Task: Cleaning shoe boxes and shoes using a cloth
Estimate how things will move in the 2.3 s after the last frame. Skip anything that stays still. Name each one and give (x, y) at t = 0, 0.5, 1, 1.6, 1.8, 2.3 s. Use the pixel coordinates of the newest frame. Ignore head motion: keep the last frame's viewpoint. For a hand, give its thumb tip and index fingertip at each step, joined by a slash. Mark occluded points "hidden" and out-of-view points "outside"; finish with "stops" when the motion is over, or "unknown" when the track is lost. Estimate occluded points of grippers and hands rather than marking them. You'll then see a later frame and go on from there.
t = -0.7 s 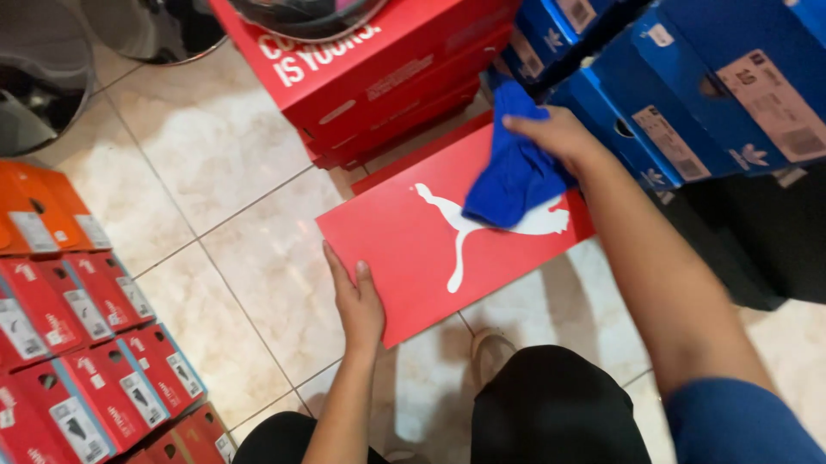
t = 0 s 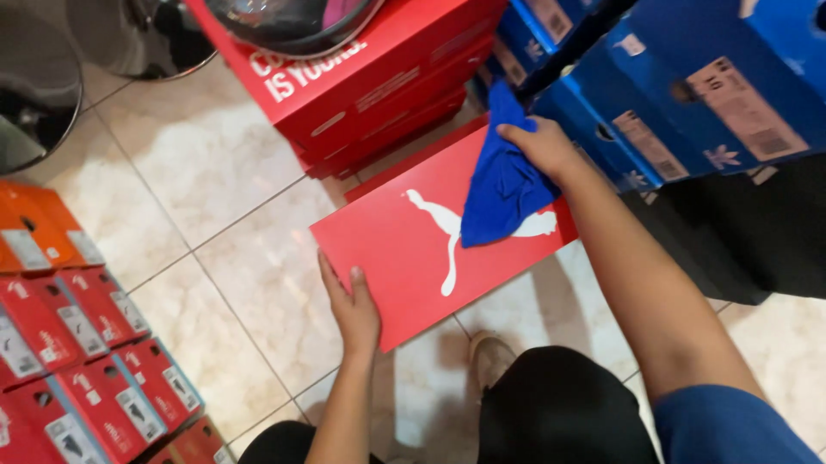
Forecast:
red Puma shoe box: (443, 235) (443, 223) (442, 220) (446, 200) (447, 198) (463, 193)
blue cloth: (503, 178) (496, 237) (458, 244) (450, 293) (511, 241) (437, 314)
left hand: (358, 268)/(320, 247) (356, 267)/(318, 245) (351, 264)/(312, 245) (362, 258)/(315, 241) (363, 256)/(316, 240) (376, 247)/(331, 230)
right hand: (494, 134)/(509, 132) (504, 286)/(487, 240) (453, 262)/(447, 228) (462, 293)/(462, 264) (547, 212)/(519, 205) (441, 296)/(443, 302)

